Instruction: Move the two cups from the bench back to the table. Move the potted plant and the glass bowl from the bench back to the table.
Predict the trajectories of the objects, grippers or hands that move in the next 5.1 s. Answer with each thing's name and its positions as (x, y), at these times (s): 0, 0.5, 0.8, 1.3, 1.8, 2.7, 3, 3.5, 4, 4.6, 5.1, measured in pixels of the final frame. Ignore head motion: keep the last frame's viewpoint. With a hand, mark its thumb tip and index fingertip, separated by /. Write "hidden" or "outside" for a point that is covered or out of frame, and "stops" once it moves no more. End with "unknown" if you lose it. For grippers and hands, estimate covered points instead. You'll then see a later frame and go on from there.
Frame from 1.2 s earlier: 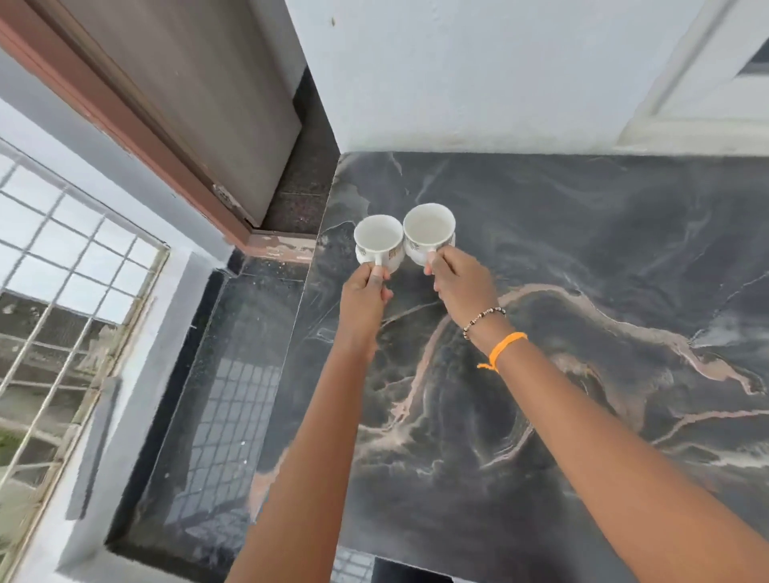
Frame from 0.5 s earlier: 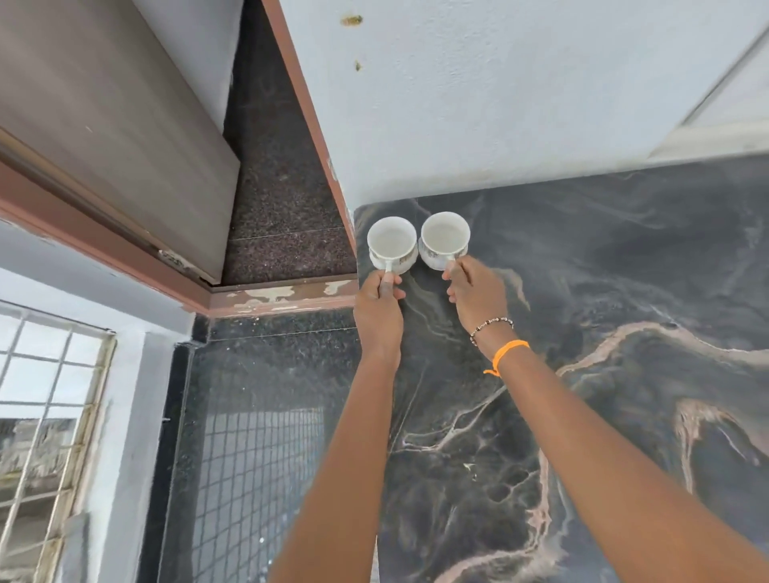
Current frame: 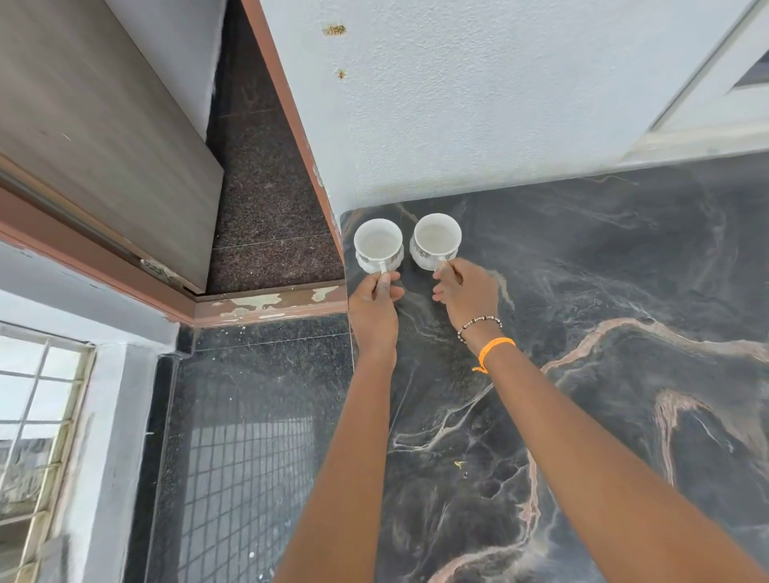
left hand: (382, 276)/(400, 275) (389, 294)/(383, 283) (444, 348)/(450, 342) outside outside outside outside outside outside outside outside
right hand: (446, 265)/(434, 280) (441, 270)/(435, 278) (495, 308)/(486, 306) outside outside outside outside outside outside outside outside

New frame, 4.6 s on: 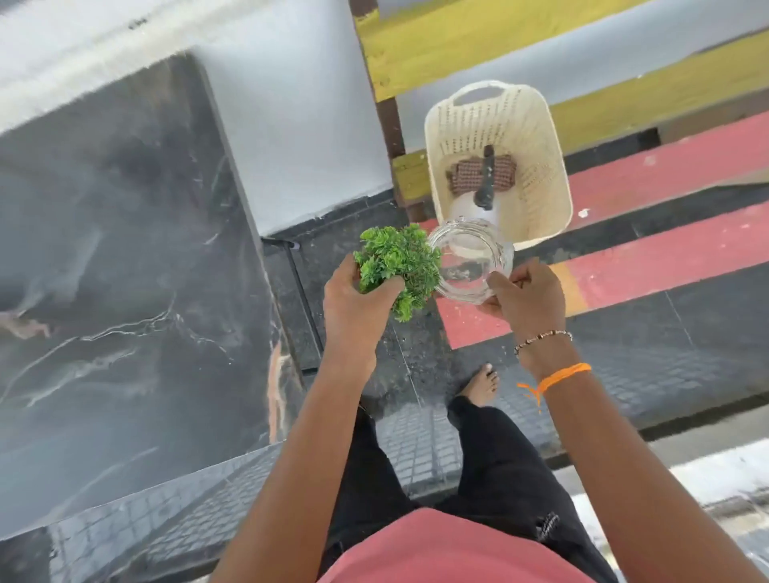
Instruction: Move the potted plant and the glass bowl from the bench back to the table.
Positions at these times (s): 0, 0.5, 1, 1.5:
small green potted plant: (398, 267) (83, 208) (27, 127) (50, 110)
clear glass bowl: (469, 260) (181, 197) (129, 133) (142, 114)
left hand: (400, 280)/(393, 262) (96, 222)/(77, 209) (36, 140)/(18, 137) (39, 112)/(25, 99)
right hand: (488, 277)/(510, 284) (212, 203)/(217, 206) (148, 132)/(153, 138) (166, 122)/(162, 129)

